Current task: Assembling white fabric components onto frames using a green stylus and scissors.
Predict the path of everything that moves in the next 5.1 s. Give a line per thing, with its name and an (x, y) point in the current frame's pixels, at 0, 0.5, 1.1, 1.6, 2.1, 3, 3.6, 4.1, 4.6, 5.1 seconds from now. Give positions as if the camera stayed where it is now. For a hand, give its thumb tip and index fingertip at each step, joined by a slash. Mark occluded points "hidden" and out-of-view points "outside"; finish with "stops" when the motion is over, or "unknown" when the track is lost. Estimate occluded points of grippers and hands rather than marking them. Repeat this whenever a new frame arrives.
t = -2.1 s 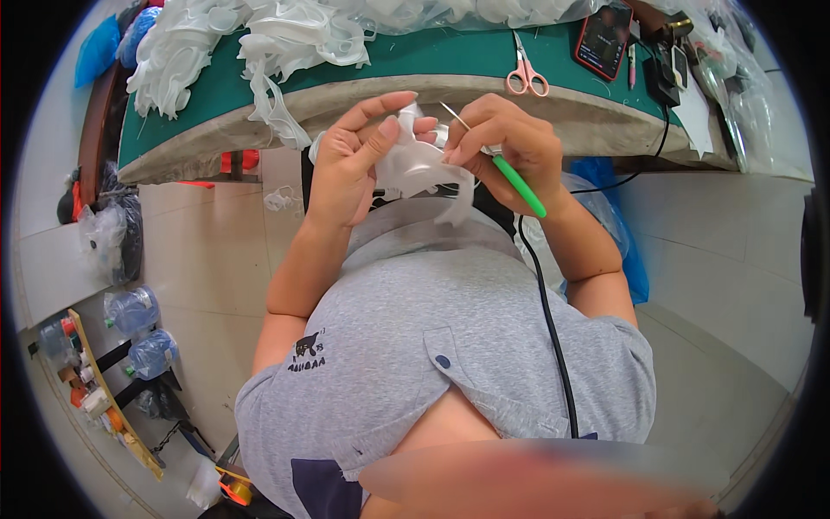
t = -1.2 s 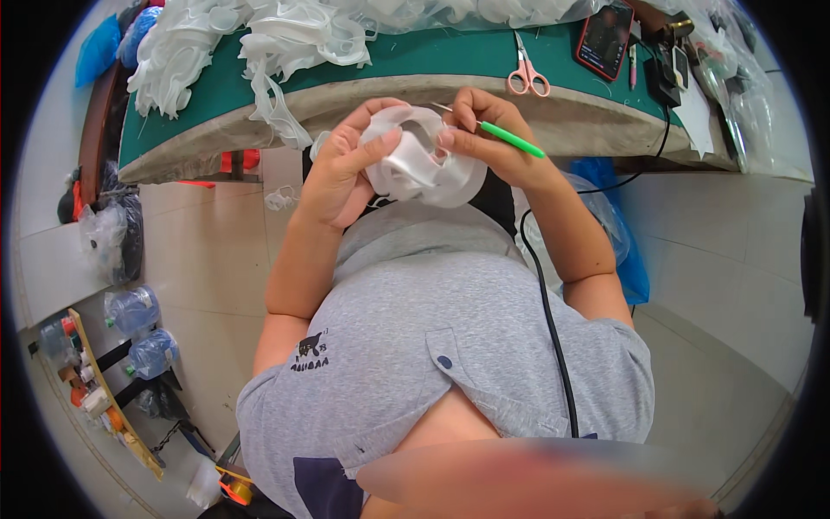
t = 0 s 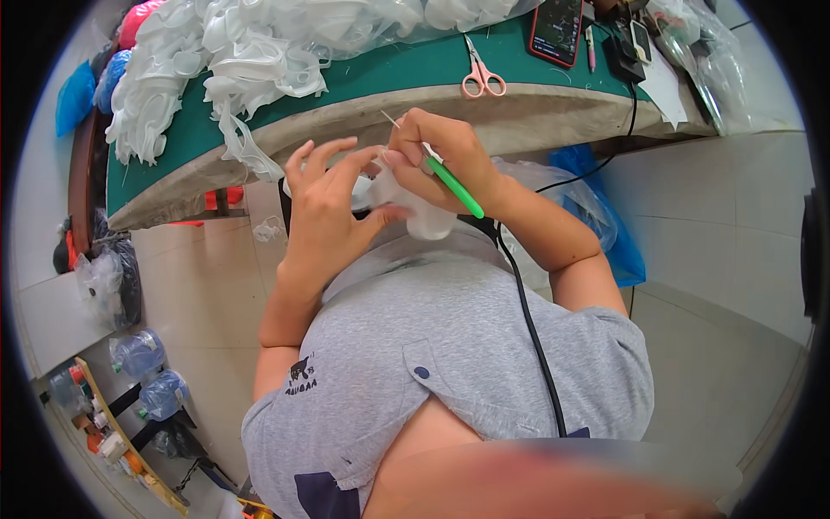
green-handled stylus: (446, 179) (474, 122) (428, 143) (450, 122) (432, 161) (411, 178) (436, 165) (522, 80) (484, 84) (448, 169)
pink-handled scissors: (480, 73) (480, 73) (480, 73) (480, 73) (480, 73) (480, 73) (480, 73) (480, 73) (478, 65) (435, 161)
white goggle-shaped frame: (409, 197) (309, 148) (325, 164) (294, 149) (308, 158) (359, 134) (339, 129) (372, 148) (366, 137) (351, 129)
left hand: (405, 204)/(382, 159) (236, 170)/(249, 158) (252, 154)/(316, 161) (239, 143)/(260, 127) (273, 132)/(303, 128) (365, 147)/(365, 137) (329, 134)/(334, 148) (355, 145)/(358, 132) (368, 150)/(367, 121) (364, 150)/(349, 114)
right hand: (394, 155)/(422, 156) (428, 118)/(458, 117) (365, 153)/(397, 133) (397, 123)/(422, 114) (370, 165)/(399, 137) (373, 187)/(407, 154) (380, 141)/(419, 132) (470, 39)/(468, 50) (483, 79)/(492, 68) (451, 172)/(438, 147)

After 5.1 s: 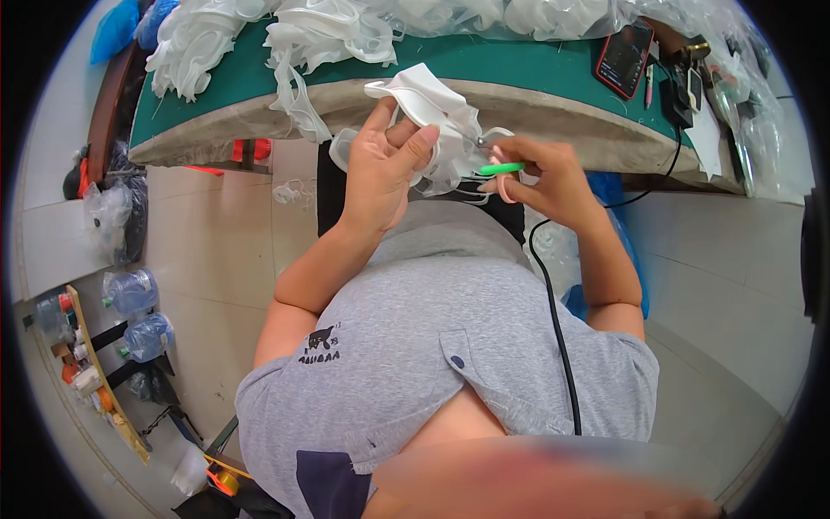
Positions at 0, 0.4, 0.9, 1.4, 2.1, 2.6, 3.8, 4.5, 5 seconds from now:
green-handled stylus: (503, 169) (495, 165) (489, 162) (505, 102) (519, 43) (623, 88) (558, 65) (529, 121) (534, 127)
pink-handled scissors: (493, 158) (483, 148) (480, 148) (490, 124) (512, 67) (620, 118) (555, 75) (545, 71) (545, 71)
white goggle-shaped frame: (421, 106) (424, 109) (429, 103) (436, 108) (431, 138) (532, 132) hidden hidden hidden
white goggle-shaped frame: hidden hidden hidden hidden hidden (451, 150) (499, 136) (446, 132) (450, 132)
left hand: (433, 130)/(420, 91) (436, 130)/(423, 94) (448, 142)/(428, 94) (449, 141)/(436, 102) (414, 151)/(441, 145) (421, 116)/(421, 100) (500, 146)/(504, 140) (391, 107)/(427, 98) (442, 130)/(445, 107)
right hand: (505, 172)/(498, 146) (490, 173)/(483, 148) (483, 170)/(479, 146) (470, 135)/(478, 107) (489, 79)/(492, 57) (558, 148)/(574, 127) (555, 72)/(564, 74) (493, 120)/(485, 111) (498, 105)/(478, 118)

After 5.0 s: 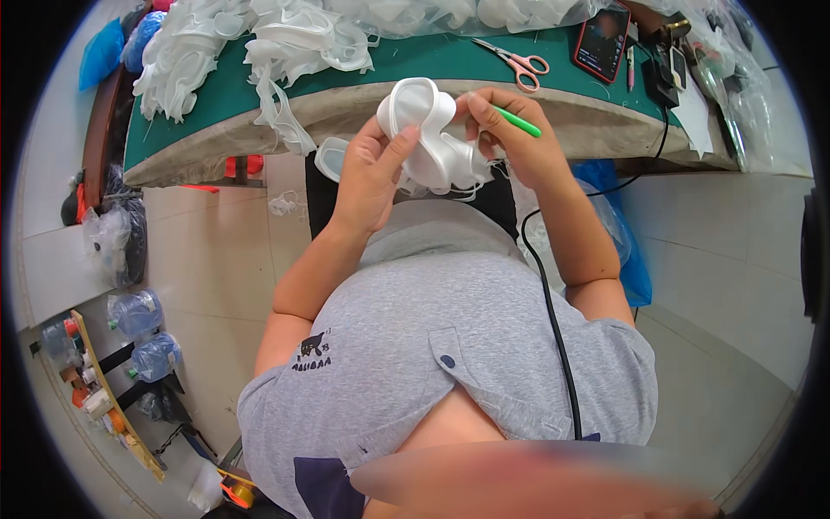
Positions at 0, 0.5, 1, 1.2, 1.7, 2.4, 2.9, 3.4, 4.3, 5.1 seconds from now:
green-handled stylus: (511, 119) (501, 132) (527, 119) (500, 146) (523, 118) (521, 114) (543, 75) (540, 87) (531, 161) (521, 162)
pink-handled scissors: (516, 64) (516, 64) (516, 64) (516, 64) (516, 64) (516, 64) (513, 62) (519, 74) (490, 149) (479, 150)
white goggle-shaped frame: (425, 132) (409, 124) (417, 137) (406, 121) (402, 113) (435, 148) (410, 139) stops
left hand: (419, 131)/(422, 108) (404, 122)/(405, 100) (409, 122)/(426, 114) (383, 105)/(406, 97) (380, 107)/(402, 97) (451, 184)/(429, 119) (424, 152)/(426, 127) (437, 161)/(438, 128) (427, 159)/(422, 123) (424, 158)/(420, 123)
right hand: (473, 101)/(455, 116) (458, 125)/(460, 126) (491, 96)/(477, 85) (455, 149)/(471, 135) (469, 112)/(497, 106) (465, 110)/(489, 105) (536, 57)/(535, 44) (535, 88)/(526, 66) (499, 175)/(493, 145) (488, 174)/(484, 147)

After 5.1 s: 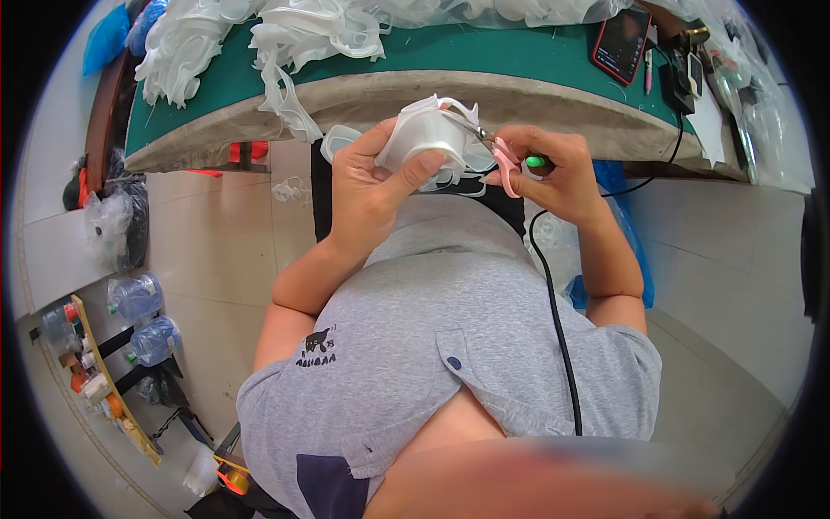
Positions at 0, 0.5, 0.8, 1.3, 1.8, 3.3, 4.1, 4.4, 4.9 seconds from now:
green-handled stylus: (536, 162) (542, 165) (554, 162) (552, 164) (552, 164) (557, 168) (558, 171) (554, 172) (580, 150)
pink-handled scissors: (494, 148) (499, 150) (511, 150) (508, 155) (508, 156) (514, 161) (513, 165) (509, 168) (547, 154)
white goggle-shaped frame: (425, 140) (429, 143) (429, 144) (435, 147) (440, 150) (440, 159) (442, 168) (443, 175) (438, 170)
left hand: (437, 154)/(435, 117) (440, 159)/(438, 120) (441, 163)/(440, 119) (449, 168)/(446, 123) (455, 172)/(453, 128) (459, 181)/(458, 149) (459, 187)/(459, 159) stops
right hand: (501, 172)/(498, 145) (508, 171)/(502, 143) (519, 175)/(512, 146) (522, 180)/(514, 151) (523, 181)/(514, 150) (529, 182)/(519, 150) (532, 183)/(519, 154) (531, 186)/(516, 156) (551, 175)/(538, 147)

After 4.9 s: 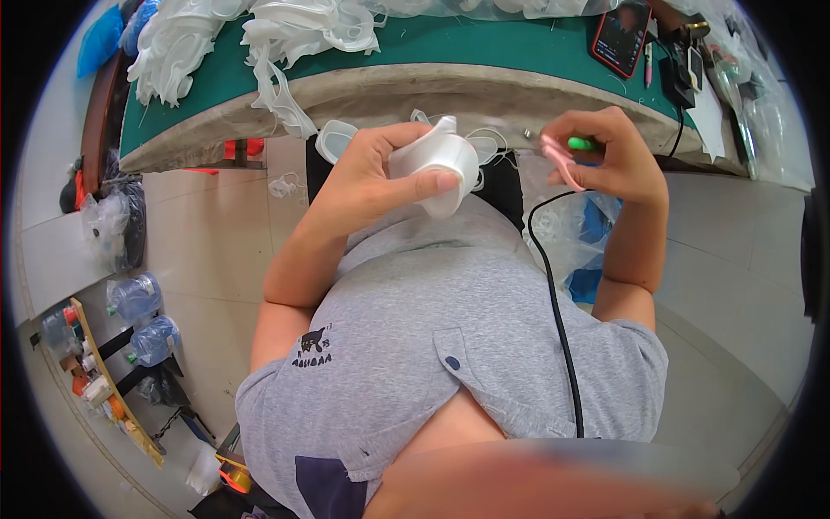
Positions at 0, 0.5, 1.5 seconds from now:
green-handled stylus: (581, 144) (543, 107) hidden
pink-handled scissors: (547, 148) (536, 100) (592, 42)
white goggle-shaped frame: (436, 165) (456, 140) (545, 109)
left hand: (462, 185)/(463, 156) (388, 92)/(414, 98) (489, 148)/(499, 111)
right hand: (551, 169)/(538, 141) (488, 123)/(505, 87) (577, 46)/(564, 30)

